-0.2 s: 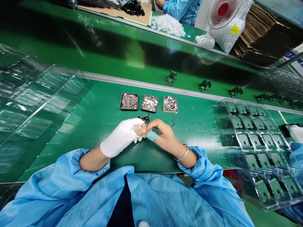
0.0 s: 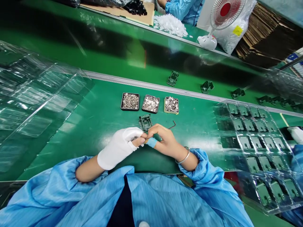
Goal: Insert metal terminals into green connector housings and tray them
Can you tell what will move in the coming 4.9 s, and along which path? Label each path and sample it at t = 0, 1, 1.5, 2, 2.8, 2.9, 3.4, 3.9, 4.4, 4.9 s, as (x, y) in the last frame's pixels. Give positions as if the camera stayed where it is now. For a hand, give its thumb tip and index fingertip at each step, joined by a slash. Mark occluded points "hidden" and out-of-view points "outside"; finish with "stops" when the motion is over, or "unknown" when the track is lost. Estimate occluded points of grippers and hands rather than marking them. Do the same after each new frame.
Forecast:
green connector housing: (145, 123) (144, 127) (146, 136) (145, 135) (143, 133) (143, 133) (144, 134) (144, 137) stops
left hand: (147, 135)/(142, 143) (143, 128)/(144, 114) (148, 139)/(149, 125) (149, 138)/(148, 128) (145, 132)/(149, 126) (146, 132)/(149, 127) (149, 138)/(146, 126) (144, 131)/(144, 131) (139, 122)/(140, 120) (135, 118)/(138, 118)
right hand: (146, 140)/(147, 139) (157, 124)/(157, 126) (152, 131)/(149, 131) (152, 134)/(151, 135) (152, 133)/(150, 133) (152, 134)/(150, 134) (153, 134)/(148, 131) (151, 135)/(144, 131) (155, 104)/(150, 105) (152, 105)/(151, 105)

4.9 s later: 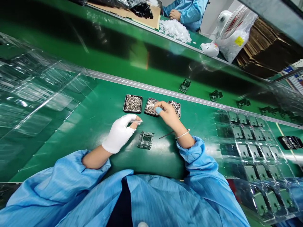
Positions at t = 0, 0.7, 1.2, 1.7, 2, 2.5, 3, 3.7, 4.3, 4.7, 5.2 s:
left hand: (138, 122)/(140, 121) (142, 132)/(140, 135) (147, 139)/(142, 142) (147, 143)/(147, 130) (146, 143)/(147, 131) (145, 143)/(148, 132) (146, 145)/(147, 133) (144, 135)/(145, 132) (141, 145)/(142, 130) stops
right hand: (155, 110)/(154, 109) (139, 135)/(142, 132) (144, 143)/(147, 141) (155, 137)/(152, 138) (157, 139)/(151, 137) (157, 140)/(151, 140) (156, 140)/(150, 138) (154, 138)/(150, 137) (164, 139)/(157, 138) (159, 139)/(152, 138) (158, 142)/(152, 142)

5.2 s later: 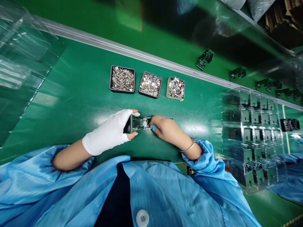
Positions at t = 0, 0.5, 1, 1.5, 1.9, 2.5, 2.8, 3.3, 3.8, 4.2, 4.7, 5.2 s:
green connector housing: (138, 124) (138, 123) (139, 125) (145, 125) (146, 125) (148, 126) stops
L-shaped hex key: (160, 122) (161, 125) (179, 128) stops
left hand: (137, 131)/(138, 115) (137, 130)/(137, 114) (139, 133)/(138, 117) (142, 132)/(145, 114) (143, 133)/(145, 114) (140, 119)/(142, 105) (145, 117)/(146, 108) (141, 113)/(144, 107) (141, 112)/(143, 107) (142, 112)/(144, 107) (144, 118)/(145, 115) (146, 119)/(149, 114)
right hand: (157, 127)/(150, 127) (157, 128)/(150, 127) (154, 122)/(152, 122) (165, 111)/(158, 109) (185, 93)/(179, 90) (185, 90)/(179, 88) (183, 96)/(178, 94) (183, 94)/(178, 90) (184, 96)/(179, 91) (178, 97)/(172, 96) (154, 116)/(152, 117) (153, 120)/(151, 121)

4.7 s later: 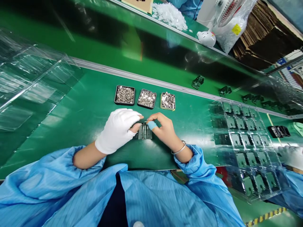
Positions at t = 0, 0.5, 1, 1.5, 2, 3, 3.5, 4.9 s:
green connector housing: (145, 131) (145, 131) (145, 131) (145, 131) (166, 72) (171, 74) stops
green connector housing: hidden hidden hidden hidden hidden outside hidden (141, 133)
left hand: (141, 123)/(142, 122) (142, 125)/(145, 122) (144, 123)/(143, 122) (128, 115)/(126, 107) (134, 117)/(136, 116) unknown
right hand: (149, 122)/(147, 123) (149, 126)/(147, 127) (147, 126)/(147, 124) (148, 140)/(148, 122) (167, 65)/(169, 72) (153, 128)/(146, 127) (134, 137)/(128, 120) (142, 123)/(144, 121)

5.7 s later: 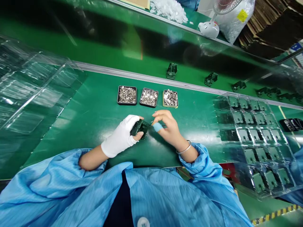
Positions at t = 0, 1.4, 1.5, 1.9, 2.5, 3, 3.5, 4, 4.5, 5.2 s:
left hand: (144, 131)/(143, 120) (144, 134)/(145, 123) (144, 134)/(145, 122) (143, 126)/(146, 121) (146, 133)/(144, 121) (141, 128)/(141, 127) (133, 115)/(133, 114) (133, 115)/(135, 115) (138, 119)/(136, 124) (141, 137)/(143, 125)
right hand: (154, 123)/(153, 125) (149, 128)/(148, 128) (150, 127)/(148, 128) (149, 129)/(146, 129) (152, 129)/(145, 123) (150, 132)/(142, 126) (153, 98)/(149, 98) (153, 98)/(150, 99) (136, 124)/(139, 124) (149, 131)/(147, 132)

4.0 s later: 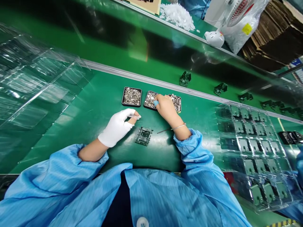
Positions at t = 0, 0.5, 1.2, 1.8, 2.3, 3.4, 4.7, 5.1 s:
green connector housing: (144, 136) (144, 136) (140, 136) (141, 137) (142, 139) (146, 131) (146, 133) (147, 130)
L-shaped hex key: (164, 131) (164, 131) (164, 131) (164, 131) (164, 131) (164, 132) (164, 134) (180, 127)
left hand: (137, 117)/(138, 117) (142, 122)/(139, 127) (143, 140)/(145, 128) (143, 140)/(144, 129) (143, 135)/(143, 131) (143, 135)/(146, 121) (142, 139)/(145, 125) (146, 139)/(143, 123)
right hand: (157, 102)/(154, 102) (141, 127)/(143, 127) (151, 134)/(150, 136) (152, 137)/(147, 136) (152, 136)/(145, 135) (167, 131)/(160, 130) (161, 138)/(155, 137) (157, 130)/(157, 130)

